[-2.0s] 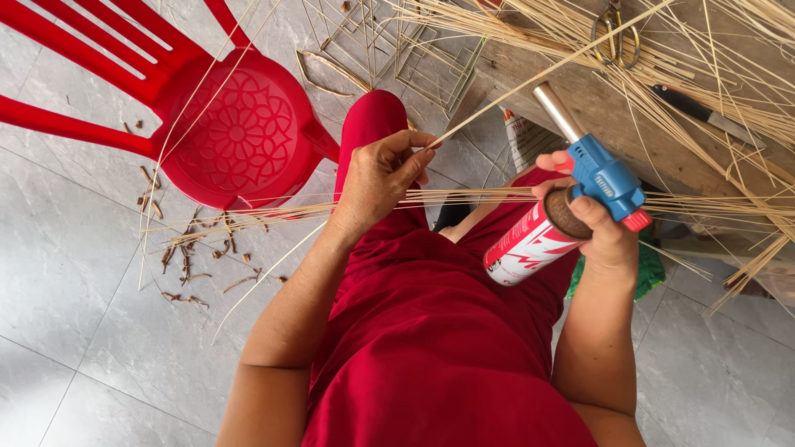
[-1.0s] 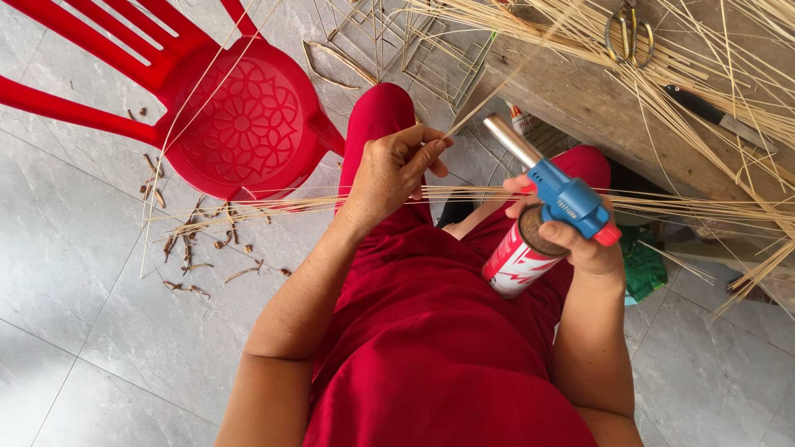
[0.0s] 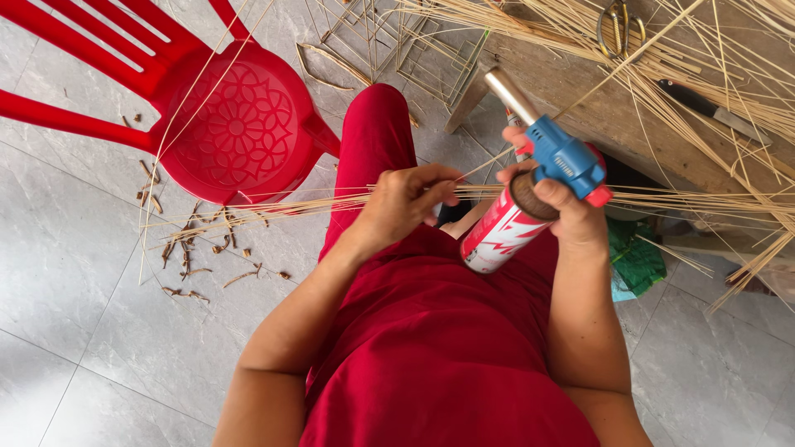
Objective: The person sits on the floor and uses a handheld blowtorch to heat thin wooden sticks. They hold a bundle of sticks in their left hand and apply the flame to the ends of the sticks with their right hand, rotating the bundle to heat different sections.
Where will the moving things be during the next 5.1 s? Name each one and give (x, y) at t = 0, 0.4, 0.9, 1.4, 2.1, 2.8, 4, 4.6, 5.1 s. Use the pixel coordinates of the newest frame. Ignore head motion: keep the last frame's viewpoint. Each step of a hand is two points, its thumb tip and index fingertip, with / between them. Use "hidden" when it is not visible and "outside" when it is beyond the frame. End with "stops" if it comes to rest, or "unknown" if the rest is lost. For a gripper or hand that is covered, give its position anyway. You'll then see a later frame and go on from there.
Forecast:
blue blowtorch on red-and-white gas canister: (532, 194) (564, 198) (550, 219) (557, 214) (552, 221) (541, 229) (519, 208) (563, 200) (564, 215)
single thin wooden stick: (501, 155) (474, 135) (472, 126) (473, 129) (469, 134) (469, 122) (485, 165) (472, 134) (474, 135)
left hand: (450, 184)/(458, 177) (410, 173)/(419, 172) (422, 165)/(431, 166) (420, 168)/(429, 166) (421, 166)/(427, 164) (428, 163)/(428, 157) (463, 188)/(467, 174) (423, 169)/(428, 164) (428, 168)/(429, 162)
right hand: (543, 189)/(526, 134) (577, 192)/(559, 137) (552, 216)/(542, 177) (559, 207)/(544, 167) (554, 219)/(541, 177) (539, 229)/(523, 188) (524, 204)/(505, 151) (577, 191)/(559, 140) (569, 207)/(559, 166)

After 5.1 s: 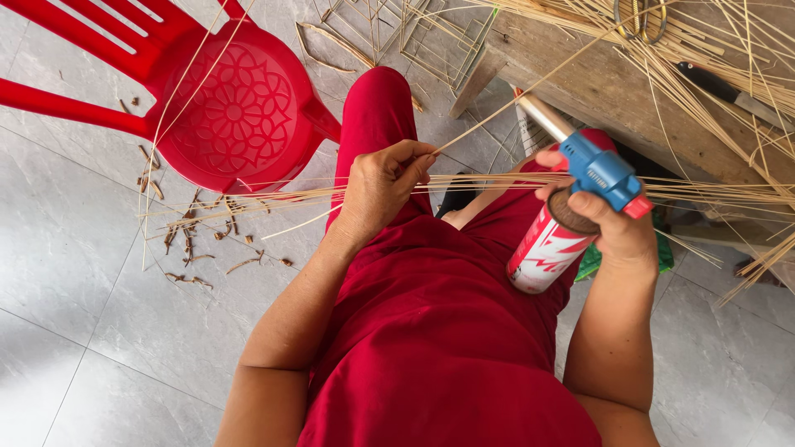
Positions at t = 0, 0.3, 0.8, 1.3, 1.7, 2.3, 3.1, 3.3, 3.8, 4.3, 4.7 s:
blue blowtorch on red-and-white gas canister: (570, 209) (575, 202) (587, 191) (562, 203) (555, 208) (520, 201) (536, 204) (521, 219) (533, 197) (536, 180) (520, 165)
single thin wooden stick: (479, 124) (481, 122) (479, 120) (473, 115) (468, 122) (471, 149) (429, 123) (430, 125) (429, 127) (426, 135) (447, 161)
left hand: (430, 158)/(432, 152) (431, 157)/(434, 152) (427, 156)/(430, 151) (426, 157)/(433, 157) (428, 156)/(438, 164) (443, 169)/(456, 167) (383, 164)/(390, 157) (387, 164)/(393, 157) (385, 165)/(393, 157) (377, 174)/(389, 165) (394, 195)/(405, 178)
right hand: (576, 200)/(566, 158) (586, 192)/(574, 146) (602, 171)/(595, 135) (569, 195)/(551, 153) (555, 204)/(539, 163) (524, 198)/(502, 148) (539, 204)/(520, 154) (517, 222)/(499, 178) (538, 191)/(515, 150) (547, 168)/(524, 130) (528, 155)/(509, 97)

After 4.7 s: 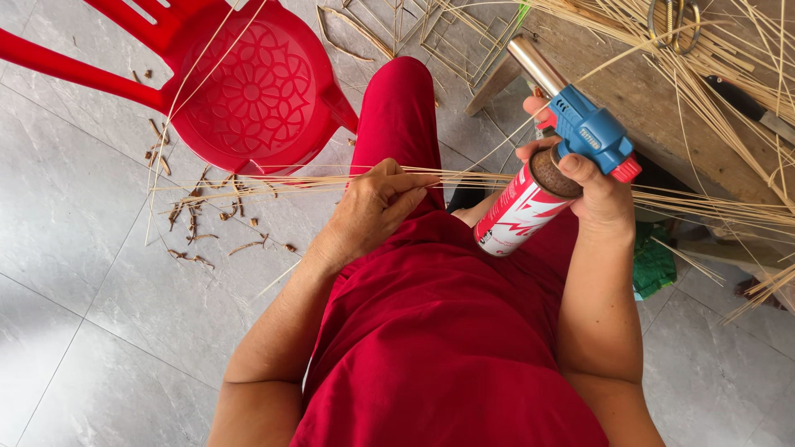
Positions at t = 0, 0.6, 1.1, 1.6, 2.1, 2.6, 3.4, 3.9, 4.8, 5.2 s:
blue blowtorch on red-and-white gas canister: (554, 173) (560, 205) (568, 226) (556, 240) (616, 193) (793, 177) (584, 218) (586, 207) (610, 186) (585, 205)
single thin wooden stick: (478, 163) (479, 126) (485, 117) (480, 115) (540, 166) (536, 134) (494, 111) (489, 113) (484, 115) (478, 106)
left hand: (421, 192)/(434, 177) (415, 152)/(418, 145) (419, 148)/(424, 142) (416, 149)/(421, 143) (479, 187)/(488, 178) (461, 162)/(468, 157) (429, 148)/(430, 141) (424, 150)/(426, 143) (424, 154)/(425, 143) (419, 145)/(421, 139)
right hand: (566, 163)/(548, 102) (563, 211)/(553, 150) (569, 226)/(562, 177) (556, 249)/(542, 191) (635, 195)/(630, 124) outside (582, 211)/(570, 170) (589, 196)/(579, 153) (632, 159)/(622, 132) (594, 188)/(589, 150)

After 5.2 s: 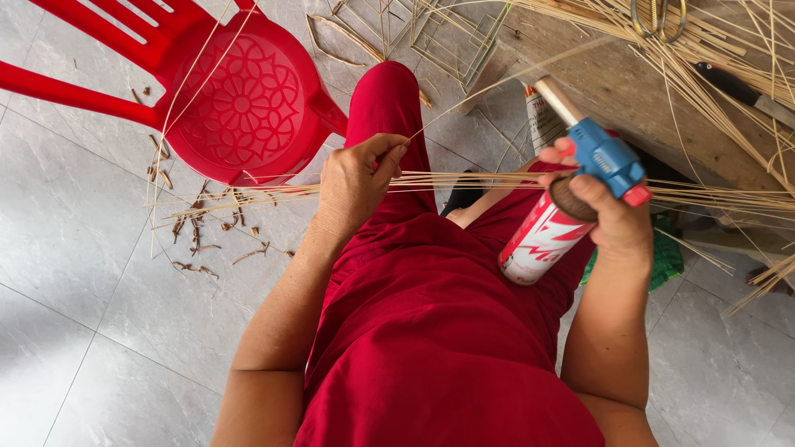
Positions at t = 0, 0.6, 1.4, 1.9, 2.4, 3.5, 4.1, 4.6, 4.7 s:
blue blowtorch on red-and-white gas canister: (571, 197) (574, 174) (531, 220) (520, 187) (540, 161) (517, 200) (517, 193) (493, 164) (507, 152)
single thin wooden stick: (460, 104) (446, 126) (452, 116) (477, 138) (422, 131) (416, 109) (426, 121) (448, 141) (445, 142)
left hand: (403, 146)/(405, 140) (409, 156)/(412, 152) (421, 146)/(422, 142) (443, 164)/(449, 150) (377, 174)/(383, 166) (381, 157)/(391, 152) (392, 165)/(411, 170) (416, 174)/(434, 172) (409, 179)/(428, 173)
right hand: (578, 180)/(573, 143) (584, 147)/(578, 117) (524, 219)/(509, 178) (522, 177)/(509, 126) (546, 152)/(534, 98) (514, 194)/(498, 156) (517, 187)/(504, 144) (494, 157)/(480, 101) (512, 142)/(498, 92)

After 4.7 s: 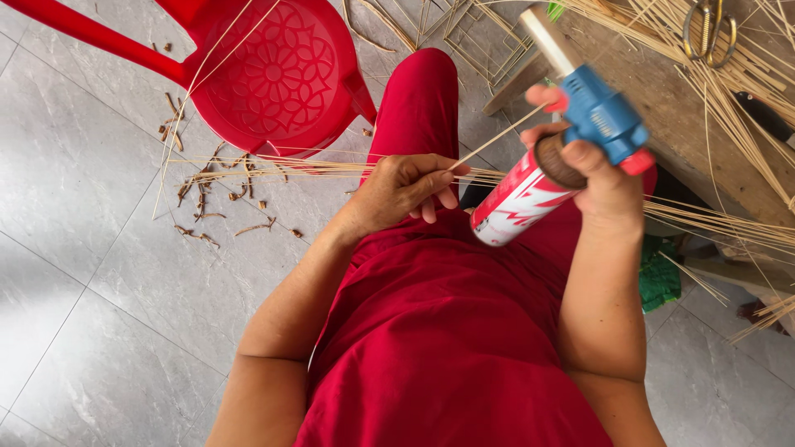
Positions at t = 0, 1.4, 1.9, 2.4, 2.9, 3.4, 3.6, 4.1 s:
blue blowtorch on red-and-white gas canister: (560, 160) (544, 197) (541, 190) (552, 175) (560, 163) (529, 193) (551, 173) (517, 172)
single thin wooden stick: (491, 140) (459, 99) (455, 98) (458, 89) (463, 89) (454, 92) (459, 91) (482, 122)
left hand: (448, 173)/(467, 169) (410, 153)/(420, 144) (402, 150)/(412, 144) (403, 150)/(411, 134) (404, 152)/(415, 142) (400, 150)/(410, 142) (403, 150)/(412, 144) (432, 166)/(445, 155)
right hand: (572, 151)/(559, 96) (540, 191)/(526, 148) (536, 183)/(521, 142) (550, 161)/(539, 121) (568, 141)/(560, 111) (524, 191)/(507, 146) (557, 156)/(545, 114) (520, 169)/(502, 110)

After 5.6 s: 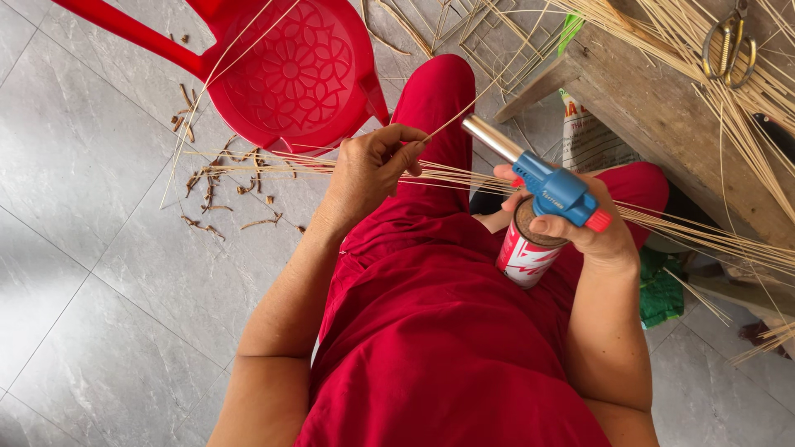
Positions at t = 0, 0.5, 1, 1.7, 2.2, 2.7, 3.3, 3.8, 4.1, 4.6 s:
blue blowtorch on red-and-white gas canister: (539, 221) (561, 179) (561, 180) (523, 198) (551, 160) (519, 226) (523, 218) (524, 199) (506, 220) (511, 250)
single thin wooden stick: (477, 98) (481, 93) (481, 90) (484, 122) (503, 117) (464, 86) (469, 87) (498, 157) (516, 143) (472, 166)
left hand: (420, 142)/(426, 139) (413, 146)/(421, 141) (410, 148)/(418, 143) (431, 156)/(443, 143) (405, 165)/(413, 158) (403, 148)/(411, 143) (395, 157)/(401, 151) (387, 220)/(399, 216) (381, 183)/(400, 176) (505, 95)/(525, 103)
right hand: (534, 228)/(519, 176) (569, 166)/(560, 118) (567, 166)/(557, 121) (524, 199)/(506, 144) (560, 150)/(547, 100) (514, 235)/(494, 182) (516, 225)/(499, 175) (516, 201)/(504, 149) (490, 247)/(474, 180) (488, 285)/(480, 201)

